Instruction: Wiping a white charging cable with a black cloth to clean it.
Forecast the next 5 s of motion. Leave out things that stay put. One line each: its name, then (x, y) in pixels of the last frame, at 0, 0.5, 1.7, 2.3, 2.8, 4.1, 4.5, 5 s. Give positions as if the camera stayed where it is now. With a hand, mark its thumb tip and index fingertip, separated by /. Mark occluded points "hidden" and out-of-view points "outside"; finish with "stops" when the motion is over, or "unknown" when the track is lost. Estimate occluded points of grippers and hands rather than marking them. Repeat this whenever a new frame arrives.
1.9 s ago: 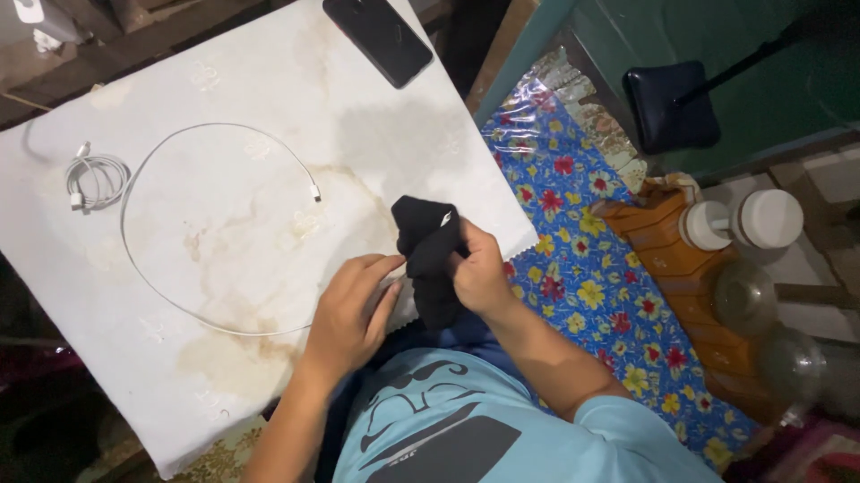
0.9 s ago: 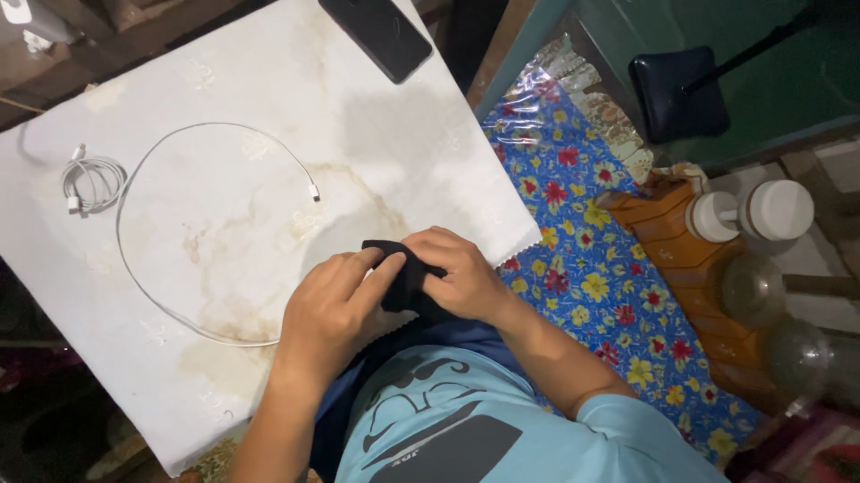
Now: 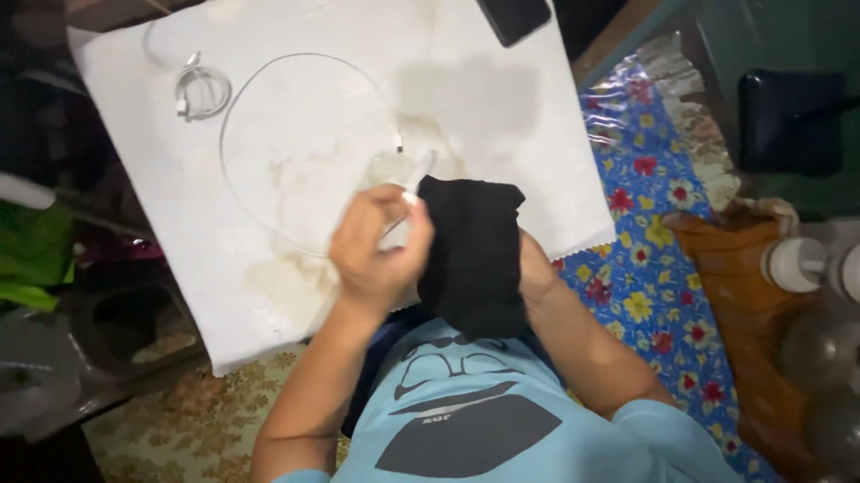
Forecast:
black cloth: (472, 255) (450, 232) (435, 213) (462, 234) (507, 214) (492, 176) (556, 150) (558, 171)
long white charging cable: (231, 188) (256, 216) (300, 193) (381, 191) (450, 185) (471, 133) (451, 168) (316, 260)
left hand: (407, 200)/(397, 208) (436, 258)/(435, 239) (416, 271)/(416, 262) (428, 298)/(426, 280) (322, 291)/(334, 270) (360, 257)/(373, 246) (242, 262)/(232, 238) (224, 202)/(202, 193)
right hand: (487, 231)/(465, 214) (454, 225)/(441, 207) (445, 198)/(426, 181) (474, 206)/(457, 183) (525, 189)/(516, 173) (518, 146)/(502, 134) (593, 105)/(576, 83) (588, 141)/(579, 122)

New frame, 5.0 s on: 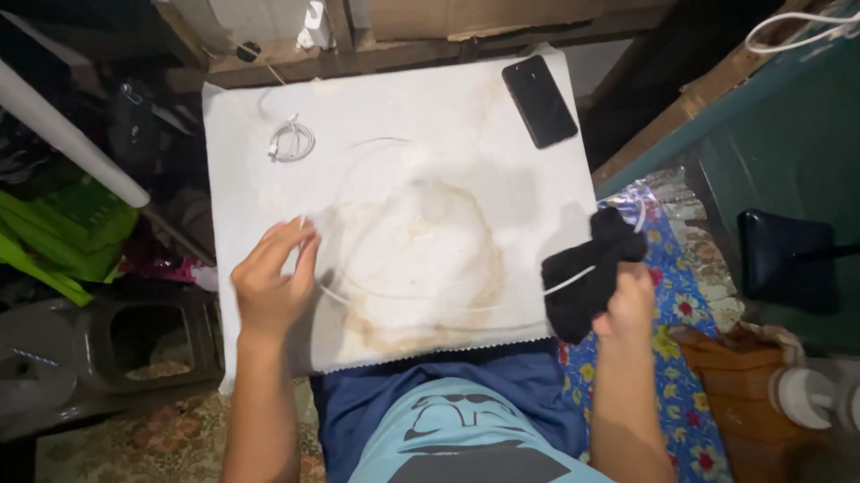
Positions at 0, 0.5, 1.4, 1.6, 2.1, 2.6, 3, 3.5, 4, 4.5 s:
black cloth: (589, 276) (496, 305) (556, 280) (549, 284) (505, 293) (501, 306) (480, 306) (474, 292) (533, 305) (473, 316)
long white charging cable: (370, 306) (376, 287) (305, 261) (295, 261) (286, 264) (293, 252) (278, 254) (284, 236) (291, 239) (303, 256)
left hand: (319, 239)/(306, 228) (376, 224)/(371, 201) (371, 308)/(382, 297) (366, 284)/(370, 275) (478, 311)/(487, 296) (458, 298)/(465, 286) (455, 313)/(458, 296) (433, 305)/(458, 275) (356, 245)/(355, 244) (455, 293)/(451, 288)
right hand: (618, 256)/(612, 239) (500, 293)/(490, 286) (581, 267)/(575, 245) (566, 272)/(566, 249) (521, 274)/(513, 259) (509, 291)/(500, 279) (488, 294)/(480, 286) (484, 296)/(484, 275) (531, 282)/(516, 268) (480, 298)/(463, 286)

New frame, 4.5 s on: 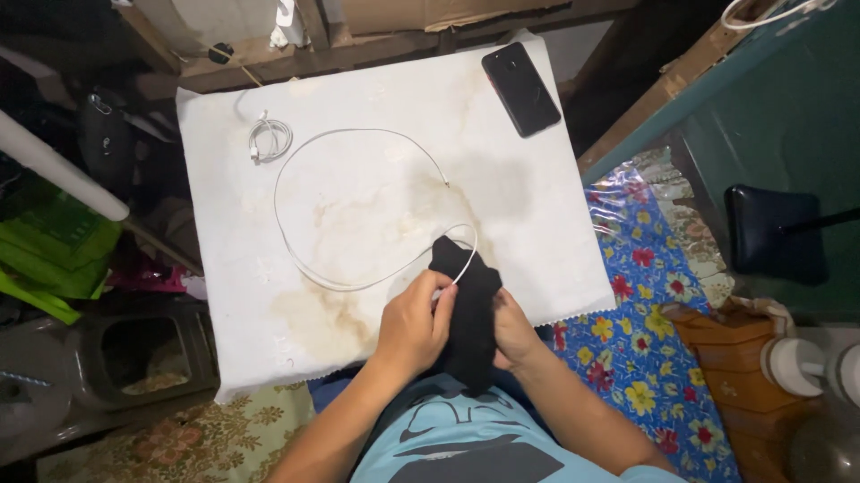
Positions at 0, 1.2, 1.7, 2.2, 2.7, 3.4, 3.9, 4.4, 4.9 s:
black cloth: (470, 309) (462, 301) (485, 285) (499, 290) (496, 286) (511, 280) (494, 286) (472, 302) (511, 283)
long white charging cable: (296, 258) (315, 262) (347, 251) (390, 255) (429, 244) (484, 228) (514, 220) (457, 297) (408, 281)
left hand: (451, 288)/(446, 282) (449, 311)/(446, 299) (434, 332)/(431, 329) (412, 340)/(435, 323) (403, 329)/(417, 322) (371, 303)/(385, 296) (326, 276)/(332, 259) (420, 317)/(440, 294) (342, 300)/(358, 286)
right hand: (477, 290)/(459, 279) (466, 285)/(456, 273) (498, 267)/(489, 251) (508, 271)/(494, 247) (510, 267)/(504, 247) (536, 255)/(522, 243) (515, 262)/(504, 250) (484, 281)/(473, 269) (522, 277)/(521, 251)

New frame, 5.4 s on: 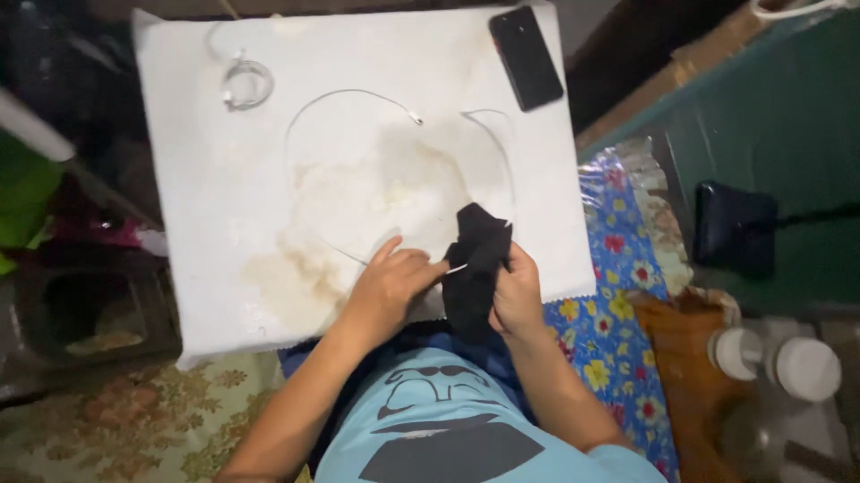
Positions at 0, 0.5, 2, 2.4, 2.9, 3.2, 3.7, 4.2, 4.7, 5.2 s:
black cloth: (474, 268) (517, 271) (512, 286) (533, 320) (462, 296) (477, 287) (523, 284) (557, 282) (527, 283) (511, 283)
long white charging cable: (356, 258) (323, 231) (306, 185) (294, 186) (301, 210) (311, 202) (426, 223) (497, 221) (505, 222) (517, 228)
left hand: (436, 290)/(445, 268) (401, 295)/(420, 276) (422, 261)/(431, 252) (335, 219)/(331, 226) (459, 313)/(461, 296) (468, 311)/(460, 315) (467, 344)/(449, 348) (442, 337)/(436, 333) (416, 336)/(431, 323) (392, 321)/(403, 310)
right hand: (484, 258)/(478, 245) (533, 259)/(532, 237) (515, 288)/(512, 262) (533, 293)/(508, 273) (465, 296)/(458, 278) (485, 280)/(473, 266) (546, 267)/(544, 238) (598, 270)/(593, 237) (563, 273)/(553, 246) (557, 265)/(544, 243)

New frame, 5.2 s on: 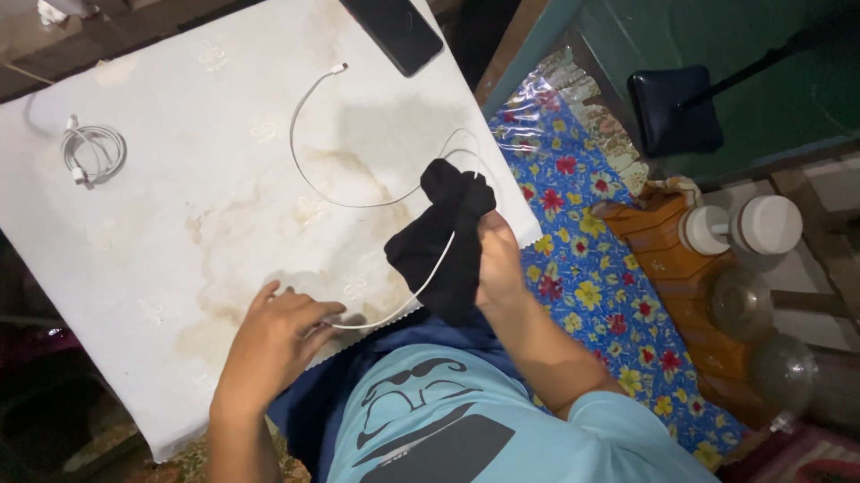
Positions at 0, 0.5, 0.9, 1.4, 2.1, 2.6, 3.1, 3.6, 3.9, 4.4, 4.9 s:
black cloth: (441, 241) (433, 240) (422, 249) (416, 261) (431, 248) (405, 263) (463, 223) (489, 214) (525, 200) (423, 244) (475, 222)
long white charging cable: (423, 185) (434, 163) (438, 157) (433, 152) (460, 185) (426, 204) (342, 295) (270, 298) (205, 284) (139, 260) (151, 266)
left hand: (332, 329)/(339, 313) (352, 327)/(362, 302) (361, 324)/(381, 297) (279, 300)/(290, 279) (306, 301)/(320, 296) (367, 308)/(376, 291) (328, 299)/(333, 285) (337, 309)/(356, 299) (299, 293)/(308, 282) (401, 288)/(414, 256) (313, 247)/(311, 245)
right hand: (477, 207)/(459, 188) (461, 212)/(446, 192) (449, 220)/(435, 203) (434, 237)/(420, 224) (444, 239)/(436, 212) (419, 250)/(412, 246) (486, 212)/(482, 185) (519, 198)/(516, 167) (553, 195)/(549, 160) (434, 255)/(430, 234) (499, 224)/(501, 186)

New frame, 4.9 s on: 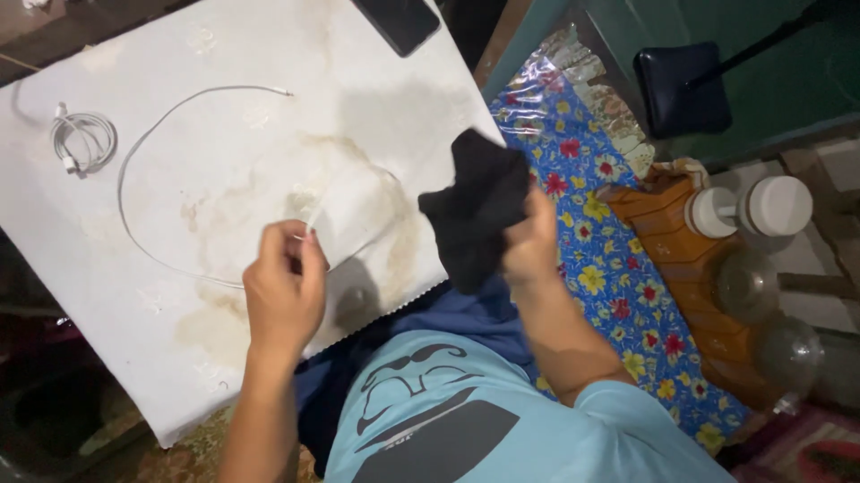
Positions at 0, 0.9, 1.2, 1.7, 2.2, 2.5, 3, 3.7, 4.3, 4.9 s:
black cloth: (474, 207) (402, 251) (402, 242) (402, 237) (430, 228) (414, 217) (385, 253) (386, 255) (407, 240) (397, 251)
long white charging cable: (148, 255) (179, 274) (187, 265) (267, 245) (326, 221) (311, 220) (351, 171) (374, 182) (367, 197) (371, 190)
left hand: (311, 234)/(309, 232) (405, 273)/(394, 273) (409, 273)/(399, 269) (389, 283)/(388, 273) (343, 296)/(351, 279) (363, 313)/(373, 291) (292, 266)/(302, 258) (383, 279)/(371, 279) (377, 291)/(373, 288) (362, 307)/(373, 276)
right hand: (499, 208)/(501, 169) (412, 241)/(402, 229) (416, 227)/(400, 217) (420, 226)/(407, 214) (454, 201)/(439, 184) (442, 205)/(430, 175) (422, 242)/(381, 211) (392, 248)/(381, 240) (415, 222)/(402, 213) (409, 234)/(400, 225)

